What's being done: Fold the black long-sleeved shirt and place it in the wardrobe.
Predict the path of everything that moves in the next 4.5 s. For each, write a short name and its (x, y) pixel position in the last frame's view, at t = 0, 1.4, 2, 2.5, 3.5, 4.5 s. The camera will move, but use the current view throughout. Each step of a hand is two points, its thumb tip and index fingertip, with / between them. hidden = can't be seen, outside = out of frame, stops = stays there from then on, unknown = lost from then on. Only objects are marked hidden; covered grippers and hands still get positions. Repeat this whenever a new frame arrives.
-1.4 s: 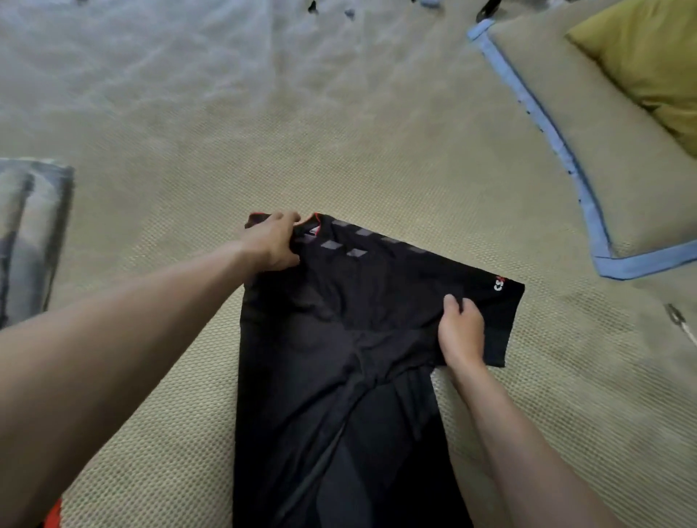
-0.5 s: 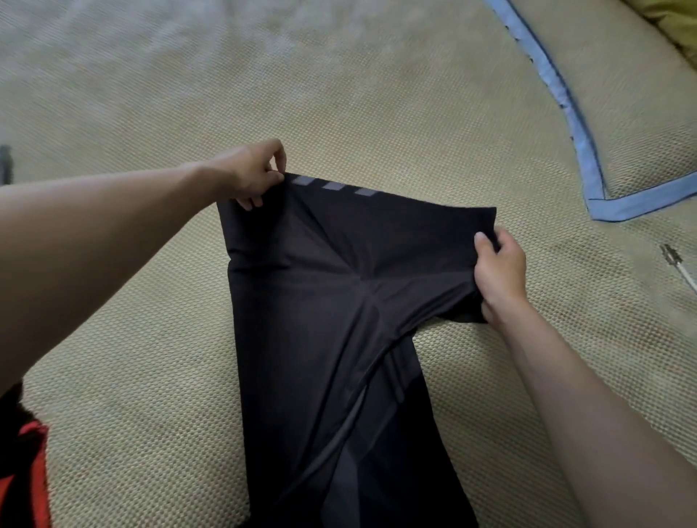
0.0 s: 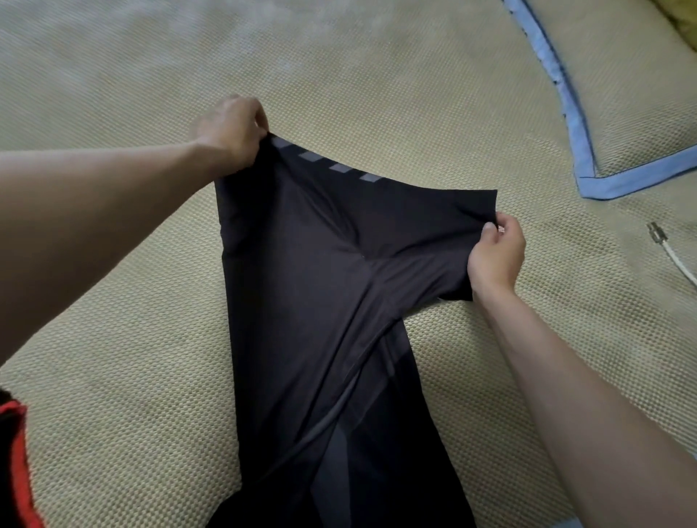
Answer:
black shirt with grey shoulder chevrons: (321, 332) (327, 350) (316, 407) (317, 504) (360, 414) (344, 344)
left hand: (258, 127)/(260, 127) (352, 286)/(346, 246) outside outside outside (376, 231)/(371, 195)
right hand: (494, 227)/(486, 217) (454, 234)/(477, 230) (296, 455)/(309, 475) outside outside (440, 215)/(441, 216)

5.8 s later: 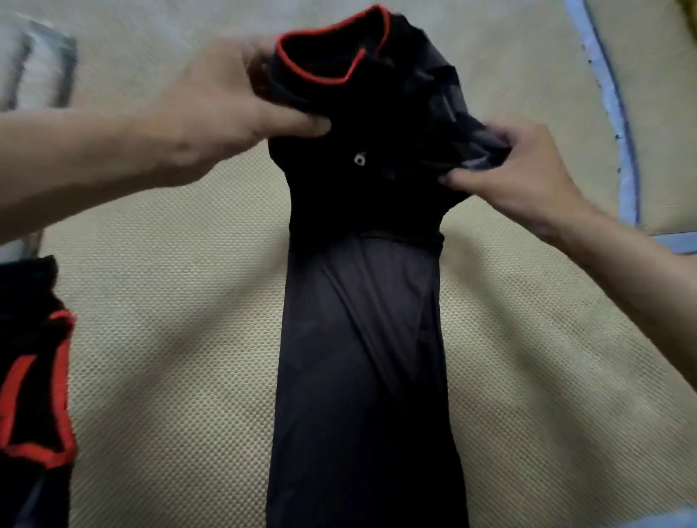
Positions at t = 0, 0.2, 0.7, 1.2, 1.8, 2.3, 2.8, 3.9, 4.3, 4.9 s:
black shirt with grey shoulder chevrons: (365, 288) (363, 376) (364, 409) (363, 385) (362, 429) (354, 429) outside hidden hidden hidden
left hand: (327, 131)/(337, 78) (301, 392)/(304, 365) (303, 358)/(314, 330) (348, 291)/(340, 271) (323, 517)/(315, 491) (304, 417)/(266, 362) outside/(337, 494) unknown
right hand: (444, 180)/(450, 165) (454, 353)/(460, 337) (420, 353)/(420, 313) (391, 312)/(414, 294) (377, 497)/(377, 466) (400, 414)/(437, 373) outside unknown

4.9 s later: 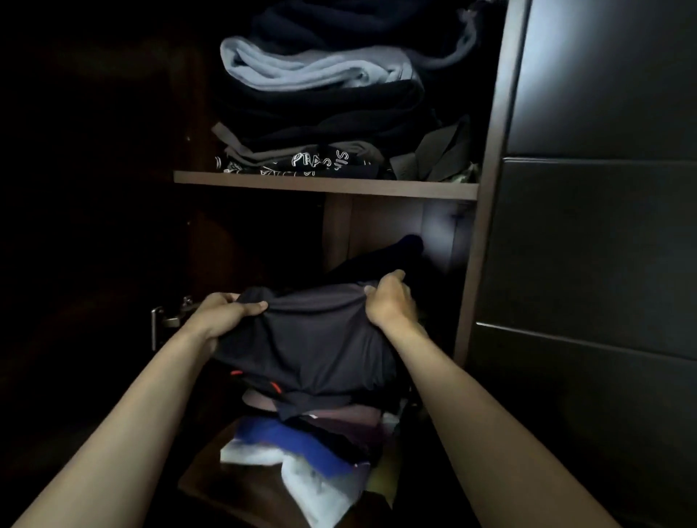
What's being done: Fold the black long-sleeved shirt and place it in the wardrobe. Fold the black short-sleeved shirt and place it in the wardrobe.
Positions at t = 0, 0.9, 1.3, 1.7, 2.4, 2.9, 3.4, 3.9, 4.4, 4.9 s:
black shirt with grey shoulder chevrons: (310, 343) (326, 364) (328, 365) (328, 365) hidden hidden hidden hidden hidden hidden
left hand: (266, 310)/(263, 309) (313, 348)/(315, 337) (263, 361)/(262, 346) outside unknown
right hand: (372, 285)/(393, 279) (338, 352)/(342, 337) (282, 359)/(287, 345) outside unknown

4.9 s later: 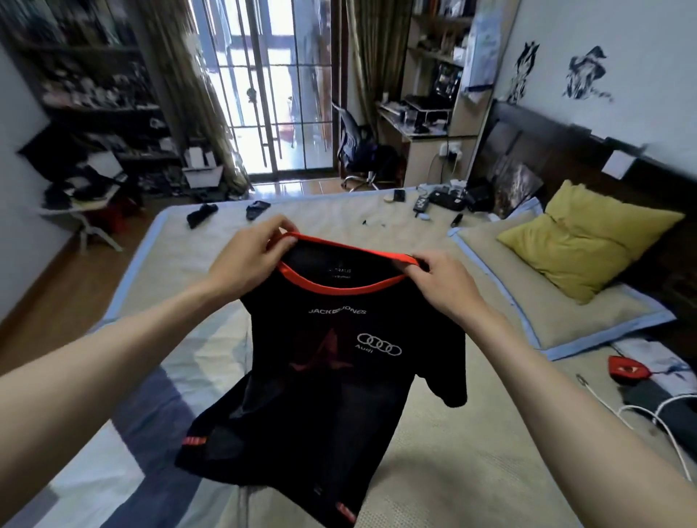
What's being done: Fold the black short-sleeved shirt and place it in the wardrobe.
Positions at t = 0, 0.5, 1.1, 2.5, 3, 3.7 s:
black T-shirt with red star and red collar: (321, 381) (334, 408) outside (344, 435) stops
left hand: (294, 238)/(297, 236) (224, 158)/(231, 161) (231, 351)/(248, 346) (310, 343)/(307, 347) (294, 369)/(284, 372) (277, 385)/(266, 390)
right hand: (394, 256)/(397, 269) (479, 162)/(503, 223) (589, 354)/(584, 408) (352, 337)/(357, 345) (370, 358)/(383, 364) (404, 381)/(411, 379)

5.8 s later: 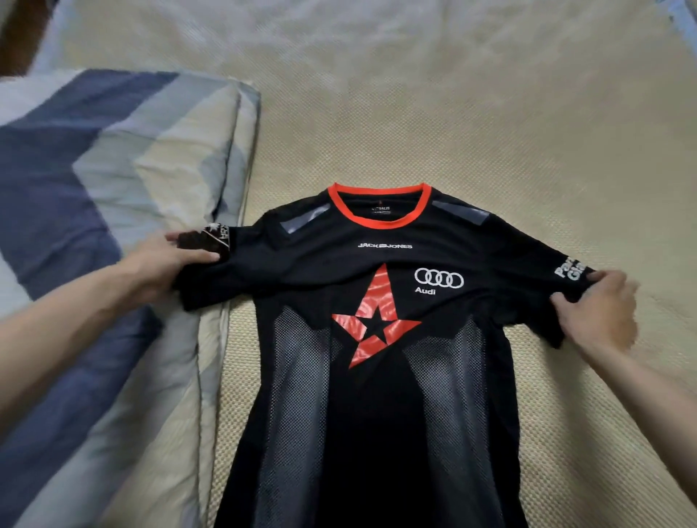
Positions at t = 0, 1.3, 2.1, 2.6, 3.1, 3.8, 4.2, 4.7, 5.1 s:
black T-shirt with red star and red collar: (376, 365) (395, 337) (439, 311) (445, 315) (444, 331) (437, 392) (438, 464) (459, 475) (464, 431)
left hand: (224, 258)/(219, 238) (329, 215)/(346, 212) (472, 195)/(482, 177) (470, 193)/(470, 193) (473, 217)/(471, 194) outside/(354, 507) outside outside outside
right hand: (555, 297)/(592, 285) (420, 261)/(426, 258) (563, 286)/(561, 281) (592, 276)/(584, 274) (586, 284)/(605, 306) (488, 513)/outside outside outside outside

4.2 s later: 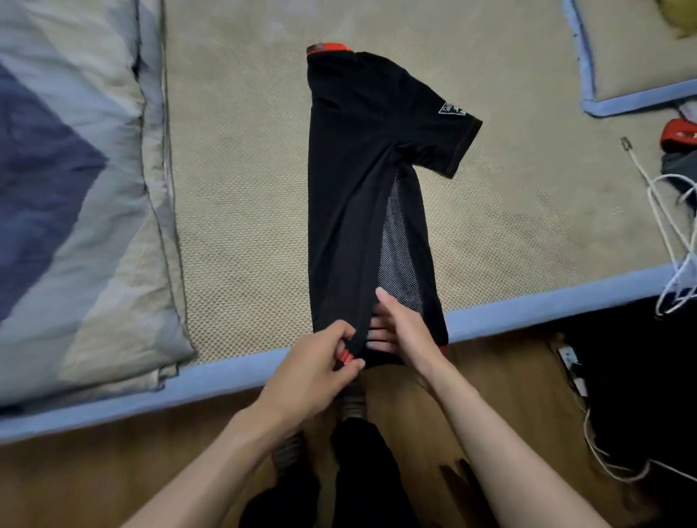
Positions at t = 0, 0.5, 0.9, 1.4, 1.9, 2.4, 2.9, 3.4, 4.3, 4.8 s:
black T-shirt with red star and red collar: (365, 212) (383, 233) (386, 219) (390, 225) (378, 193) (378, 179) (368, 191) (367, 114) (374, 220) (387, 226)
left hand: (364, 361)/(356, 343) (457, 384)/(455, 378) (448, 378)/(436, 371) (406, 195)/(401, 165) (396, 115)/(386, 94) (391, 116)/(384, 93) (330, 65)/(312, 72) outside (351, 172)/(342, 134) (363, 196)/(367, 181)
right hand: (371, 290)/(362, 311) (434, 323)/(429, 338) (440, 328)/(467, 349) (457, 197)/(443, 209) (439, 123)/(426, 142) (417, 67)/(424, 72) (385, 82)/(399, 93) outside (402, 159)/(403, 131) (418, 210)/(439, 185)

